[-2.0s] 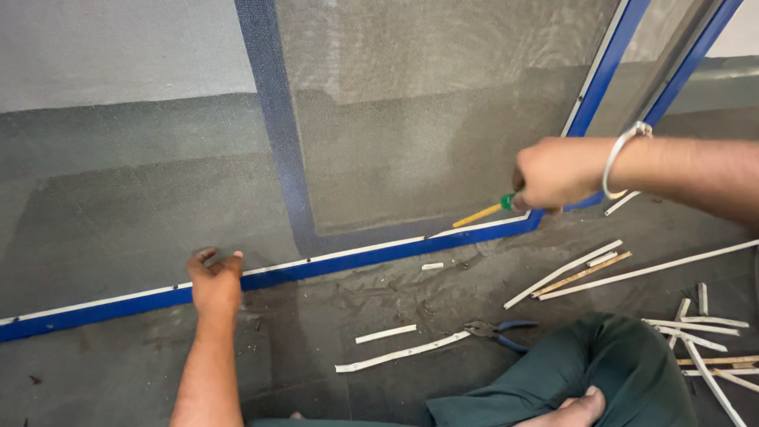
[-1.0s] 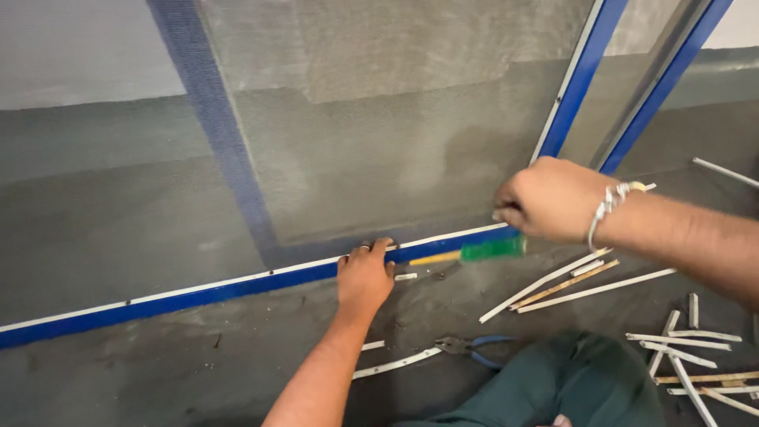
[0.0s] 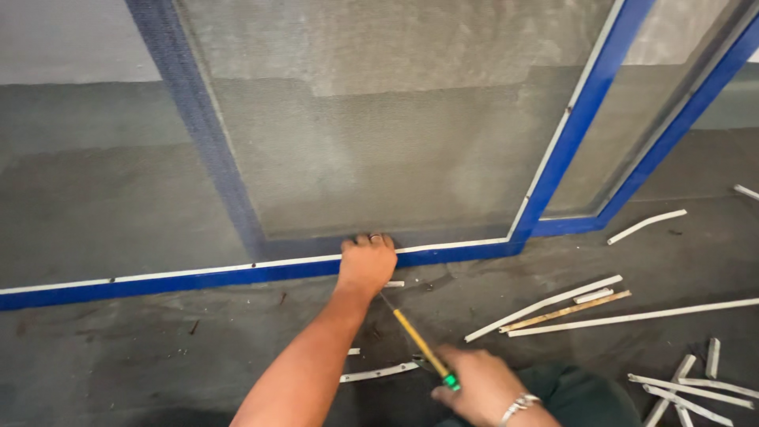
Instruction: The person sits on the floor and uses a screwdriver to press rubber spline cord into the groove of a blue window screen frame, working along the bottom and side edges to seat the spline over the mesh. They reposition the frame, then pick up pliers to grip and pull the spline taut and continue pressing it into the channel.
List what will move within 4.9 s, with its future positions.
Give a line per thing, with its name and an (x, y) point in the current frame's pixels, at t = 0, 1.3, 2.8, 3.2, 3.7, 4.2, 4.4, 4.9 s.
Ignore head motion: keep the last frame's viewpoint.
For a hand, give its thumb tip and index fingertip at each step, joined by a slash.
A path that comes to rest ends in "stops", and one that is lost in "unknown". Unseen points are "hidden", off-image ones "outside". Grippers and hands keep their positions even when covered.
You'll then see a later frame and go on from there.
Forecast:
green-handled screwdriver with yellow shaft: (425, 349) (352, 241) (169, 257) (56, 227) (70, 215) (76, 219) (99, 201) (106, 196)
left hand: (383, 252)/(379, 245) (223, 308)/(210, 291) (160, 276)/(151, 272) (165, 277)/(155, 270) (160, 272)/(150, 267) (164, 273)/(155, 267) (168, 272)/(163, 265) (188, 283)/(186, 268)
right hand: (438, 396)/(434, 352) (443, 180)/(433, 221) (231, 203)/(214, 231) (24, 135)/(55, 175) (67, 111)/(80, 153) (72, 97)/(99, 148) (87, 97)/(96, 134) (109, 71)/(113, 123)

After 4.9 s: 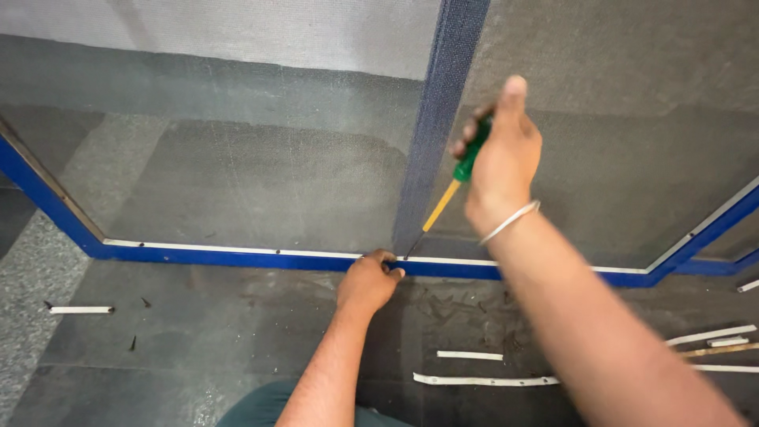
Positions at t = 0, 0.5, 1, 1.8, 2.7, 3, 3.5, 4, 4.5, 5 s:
green-handled screwdriver with yellow shaft: (451, 192) (450, 215) (462, 213) (448, 202) (435, 210) (422, 240) (430, 242) (449, 234) (471, 250) (456, 254)
left hand: (402, 274)/(391, 259) (412, 287)/(400, 258) (418, 284)/(404, 257) (418, 277)/(406, 256) (423, 288)/(407, 259) (423, 287)/(408, 258) (424, 287)/(411, 259) (422, 287)/(408, 259) (407, 278)/(398, 263) (408, 267)/(396, 265)
right hand: (518, 85)/(485, 128) (523, 122)/(491, 151) (515, 115)/(504, 156) (481, 106)/(470, 137) (450, 92)/(447, 144) (402, 163)/(433, 201) (411, 163)/(442, 201) (481, 221)/(457, 203) (503, 247)/(545, 257) (492, 254)/(474, 237)

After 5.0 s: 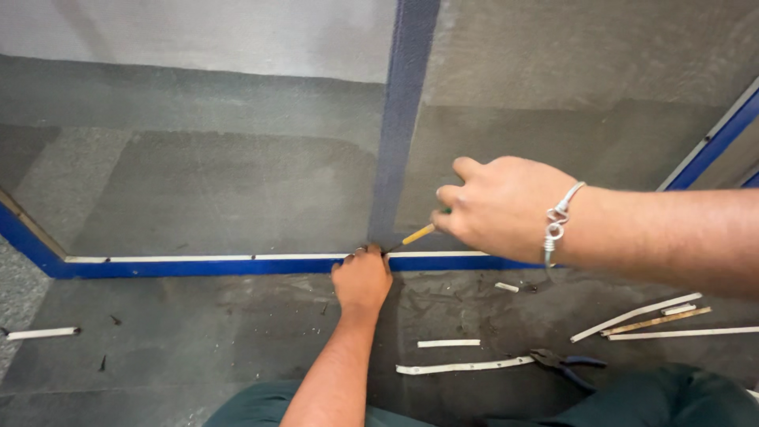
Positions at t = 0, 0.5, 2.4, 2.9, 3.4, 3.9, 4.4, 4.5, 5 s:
green-handled screwdriver with yellow shaft: (427, 230) (463, 239) (512, 309) (521, 306) (562, 302) (610, 249) (553, 229) (557, 228) (563, 230)
blue window screen frame with mesh: (353, 128) (353, 128) hidden hidden (609, 121) (520, 143) stops
right hand: (459, 226)/(442, 213) (497, 244)/(502, 235) (553, 328)/(549, 324) (557, 327)/(551, 320) (604, 338)/(592, 308) (647, 234)/(660, 217) (577, 193)/(601, 193) (586, 192)/(610, 191) (597, 192)/(620, 194)

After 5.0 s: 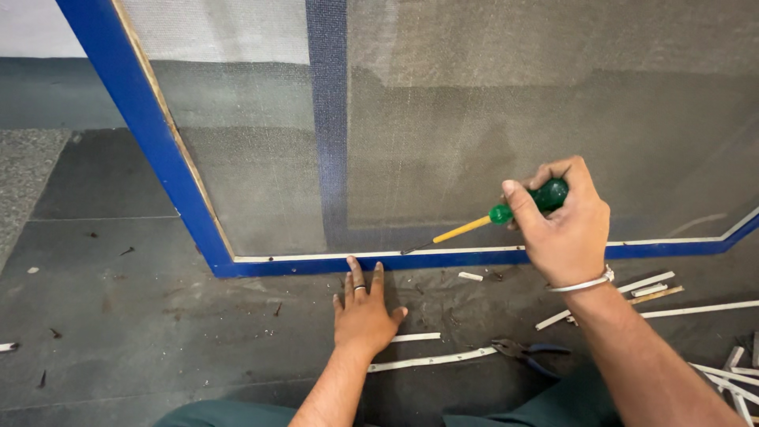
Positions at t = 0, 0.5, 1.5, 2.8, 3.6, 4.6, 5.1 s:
green-handled screwdriver with yellow shaft: (477, 224) (430, 230) (443, 199) (426, 191) (426, 219) (469, 240) (460, 230)
right hand: (510, 181)/(535, 182) (432, 227)/(440, 208) (511, 128)/(479, 149) (433, 97)/(453, 140) (439, 127)/(452, 180) (488, 255)/(528, 255) (477, 237)/(500, 243)

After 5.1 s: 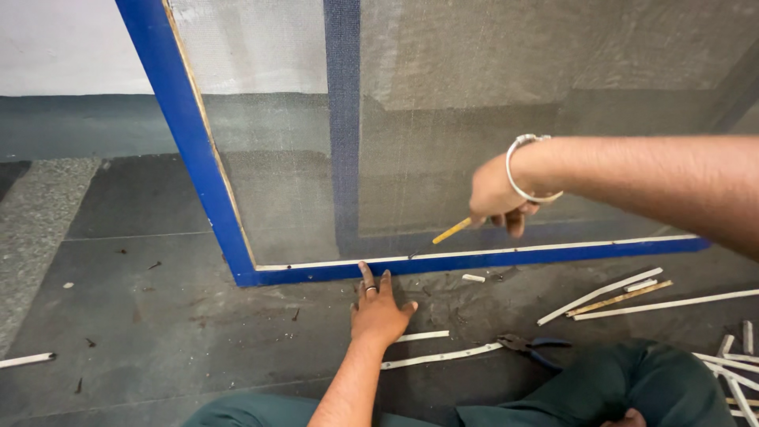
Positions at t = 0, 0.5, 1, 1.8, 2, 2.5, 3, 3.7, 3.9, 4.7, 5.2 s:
green-handled screwdriver with yellow shaft: (463, 224) (467, 223) (455, 226) (449, 217) (459, 225) (460, 221) (480, 223) (539, 232) (544, 267) (583, 215) (581, 213)
left hand: (416, 307)/(382, 270) (415, 305)/(383, 269) (415, 304)/(383, 268) (416, 304)/(386, 269) (415, 304)/(385, 270) (412, 303)/(386, 269) (419, 264)/(413, 250) (421, 254)/(410, 251) (425, 250)/(409, 249) (433, 248)/(417, 252) (437, 242)/(422, 250)
right hand: (477, 229)/(497, 234) (488, 231)/(510, 232) (476, 218)/(500, 225) (470, 226)/(480, 204) (483, 221)/(493, 208) (479, 214)/(470, 198) (518, 217)/(508, 212) (592, 230)/(573, 214) (599, 275)/(597, 262) (621, 270)/(609, 255) (618, 268)/(602, 254)

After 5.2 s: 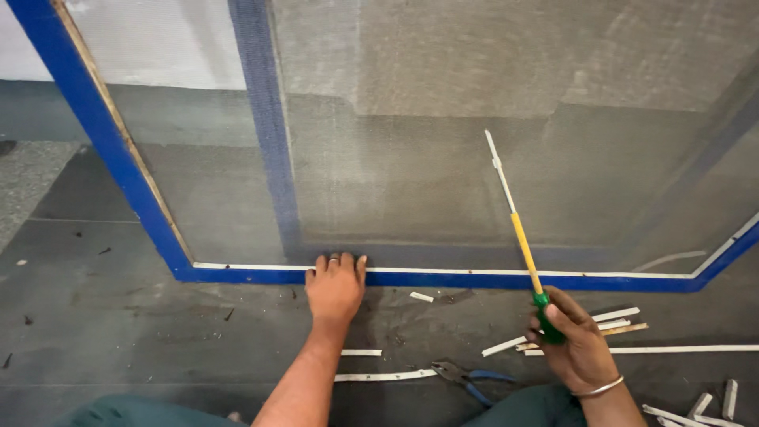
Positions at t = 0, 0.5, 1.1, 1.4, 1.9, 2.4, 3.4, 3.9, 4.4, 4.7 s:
green-handled screwdriver with yellow shaft: (523, 242) (490, 263) (428, 273) (385, 253) (350, 247) (343, 247) (288, 230) (283, 205) (263, 201) (247, 221)
blue window screen frame with mesh: (433, 133) (433, 133) (457, 139) (450, 147) (410, 151) (361, 148) stops
left hand: (363, 258)/(348, 265) (192, 247)/(131, 229) (270, 271)/(254, 226) (276, 275)/(264, 230) (271, 271)/(262, 231) (271, 269)/(261, 232) (271, 267)/(259, 229) stops
right hand: (552, 309)/(542, 290) (539, 311)/(522, 299) (481, 288)/(490, 272) (420, 246)/(438, 240) (374, 233)/(394, 229) (367, 236)/(387, 233) (291, 195)/(318, 195) (290, 122)/(308, 155) (262, 111)/(281, 149) (247, 135)/(273, 176)

